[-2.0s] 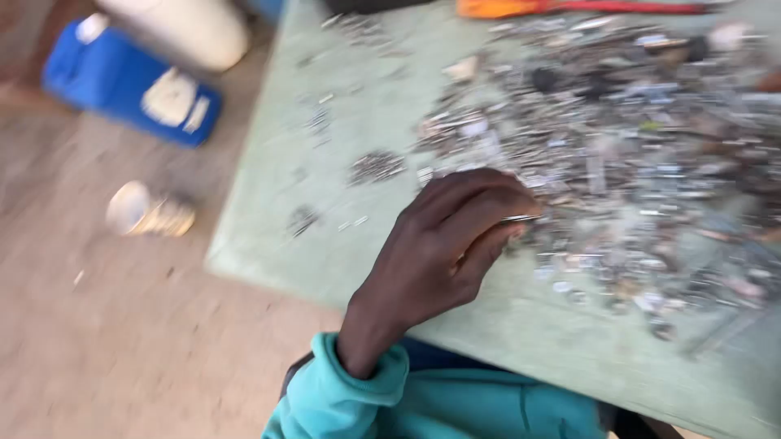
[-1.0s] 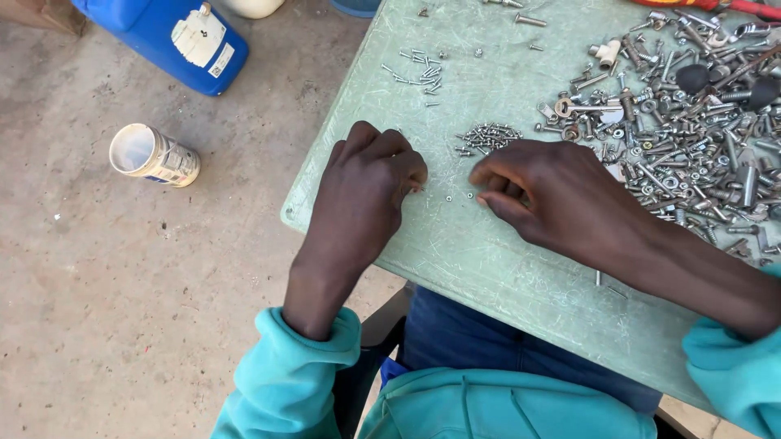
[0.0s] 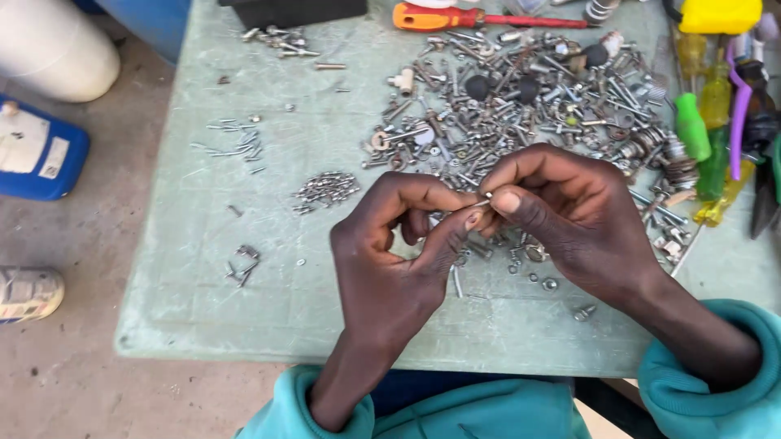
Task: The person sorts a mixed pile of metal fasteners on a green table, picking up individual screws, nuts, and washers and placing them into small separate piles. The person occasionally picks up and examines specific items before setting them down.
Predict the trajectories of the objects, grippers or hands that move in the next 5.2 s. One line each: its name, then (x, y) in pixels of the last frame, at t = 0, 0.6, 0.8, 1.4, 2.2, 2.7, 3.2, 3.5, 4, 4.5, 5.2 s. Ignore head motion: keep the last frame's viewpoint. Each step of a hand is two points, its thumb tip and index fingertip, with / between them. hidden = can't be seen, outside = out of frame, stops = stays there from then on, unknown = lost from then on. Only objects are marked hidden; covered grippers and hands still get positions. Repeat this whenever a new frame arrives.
tiny silver nut: (489, 195) (490, 215) (493, 220) (501, 237) (477, 220) (477, 218) hidden hidden hidden hidden hidden
left hand: (471, 208)/(456, 205) (475, 212)/(451, 244) (479, 218)/(451, 263) (476, 228)/(414, 238) (461, 211)/(412, 246) (459, 210)/(409, 246) (245, 214)/(245, 191) (203, 271)/(210, 257) (218, 268)/(238, 257) (217, 275)/(229, 251) (208, 273)/(248, 249)
right hand: (497, 200)/(485, 194) (493, 205)/(481, 201) (495, 210)/(490, 208) (497, 224)/(500, 205) (538, 176)/(491, 243) (528, 187)/(493, 276) (545, 180)/(509, 220) (473, 230)/(466, 249) (303, 273)/(300, 270) (420, 213)/(418, 201) (547, 171)/(543, 153)

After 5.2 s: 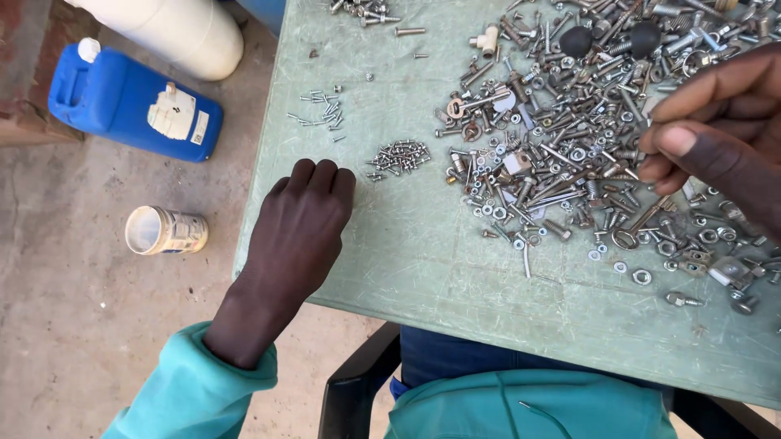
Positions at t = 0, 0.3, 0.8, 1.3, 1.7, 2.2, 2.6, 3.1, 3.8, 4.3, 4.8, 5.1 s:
tiny silver nut: hidden hidden (587, 169) (587, 186) (589, 191) (587, 191) (579, 182) (586, 188) (601, 211) (604, 217) stops
small silver screw: hidden (497, 158) (572, 175) (572, 180) (565, 181) (572, 186) (570, 180) (579, 183) (606, 205) (608, 210) stops
left hand: (301, 221)/(334, 203) (484, 164)/(480, 159) (565, 190)/(547, 150) (560, 193)/(557, 172) (535, 201)/(539, 213) (534, 198)/(528, 226) (564, 187)/(532, 220) (573, 187)/(541, 220) (581, 205)/(565, 232) (571, 210)/(566, 240) (575, 209)/(574, 243) (563, 206)/(568, 243)
right hand: (664, 130)/(663, 109) (628, 156)/(614, 152) (600, 170)/(576, 162) (590, 203)/(575, 171) (592, 201)/(587, 186) (657, 194)/(594, 181) (665, 165)/(610, 215) (672, 176)/(615, 220) (602, 215)/(609, 206) (611, 217)/(614, 228) (608, 230)/(620, 226) (602, 229)/(618, 224)

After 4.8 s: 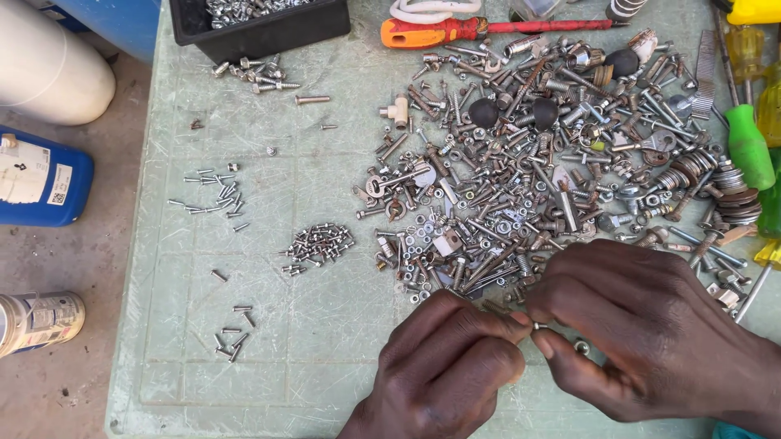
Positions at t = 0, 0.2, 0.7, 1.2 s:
left hand: (510, 344)/(512, 368) (495, 329)/(506, 366) (394, 287)/(405, 304) (265, 269)/(258, 267)
right hand: (539, 333)/(546, 320) (533, 332)/(544, 316) (581, 245)/(595, 268) (582, 200)/(610, 226)

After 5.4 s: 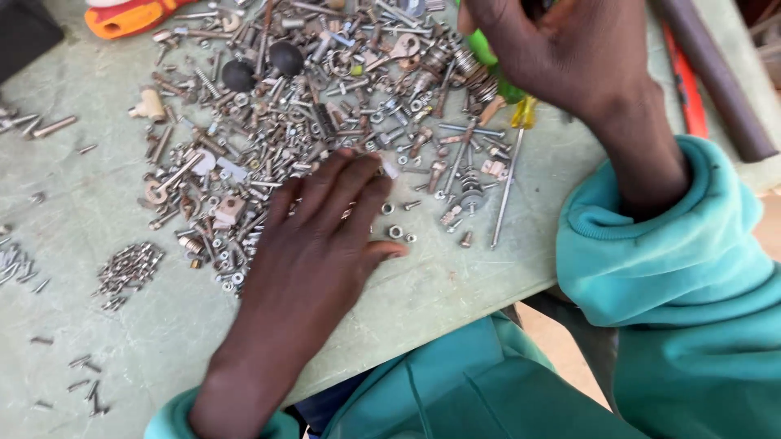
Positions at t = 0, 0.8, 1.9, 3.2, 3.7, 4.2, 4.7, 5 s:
left hand: (403, 253)/(387, 180) (371, 247)/(370, 194) (295, 209)/(296, 194) (51, 242)/(43, 229) (54, 175)/(27, 128) (303, 256)/(264, 202) (283, 262)/(255, 226) (248, 286)/(269, 228)
right hand: outside/(474, 33) (551, 112)/(490, 114) (425, 77)/(400, 103) (386, 121)/(399, 109) (379, 81)/(391, 64) (360, 106)/(366, 94) (277, 169)/(271, 150) (300, 109)/(298, 110)

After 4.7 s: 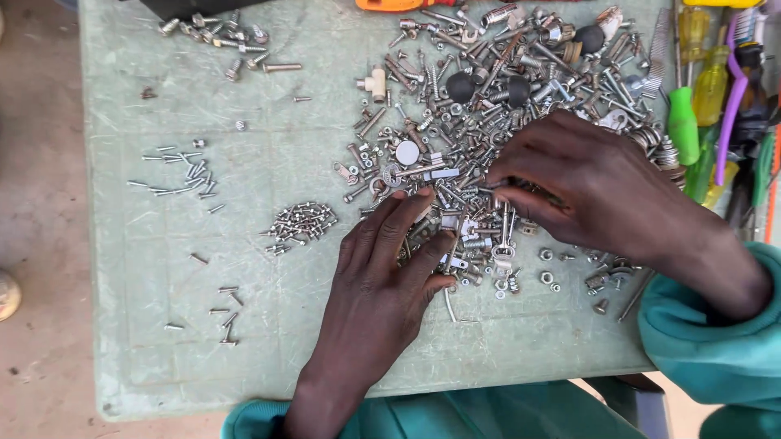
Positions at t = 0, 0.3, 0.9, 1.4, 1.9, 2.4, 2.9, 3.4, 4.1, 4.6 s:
flat silver metal strip: (455, 262) (455, 262) (455, 262) (438, 257) (438, 246) (445, 251) stops
square metal plate with hole: (413, 204) (413, 204) (413, 204) (413, 204) (413, 204) (416, 186) (410, 183) stops
left hand: (454, 278)/(451, 241) (407, 285)/(463, 248) (367, 277)/(399, 257) (433, 259)/(431, 238) (381, 240)/(387, 216) (428, 245)/(431, 220) (441, 220)/(423, 209) (416, 232)/(416, 217) (322, 226)/(336, 190) (376, 258)/(375, 198)
right hand: (496, 201)/(492, 180) (528, 153)/(525, 153) (520, 177)/(499, 162) (535, 187)/(520, 181) (571, 156)/(552, 145) (498, 254)/(481, 229) (543, 206)/(518, 207) (559, 182)/(545, 195) (565, 181)/(547, 182) (537, 202)/(521, 205)

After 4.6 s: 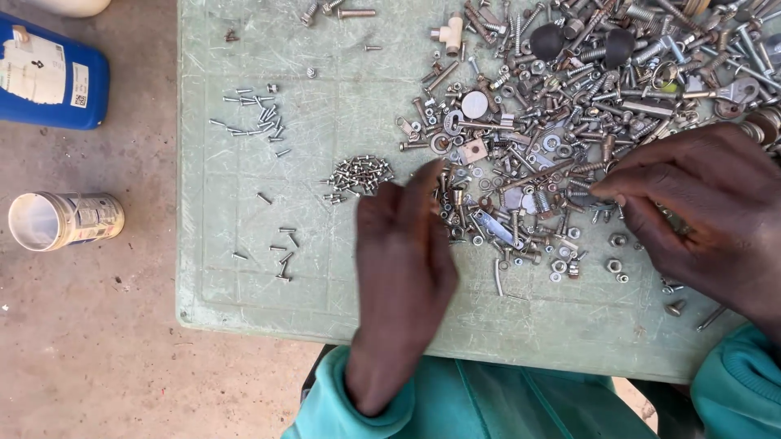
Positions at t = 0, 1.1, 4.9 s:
left hand: (429, 223)/(435, 161) (458, 283)/(480, 217) (356, 207)/(354, 208)
right hand: (617, 183)/(597, 185) (652, 255)/(604, 208) (691, 213)/(676, 205)

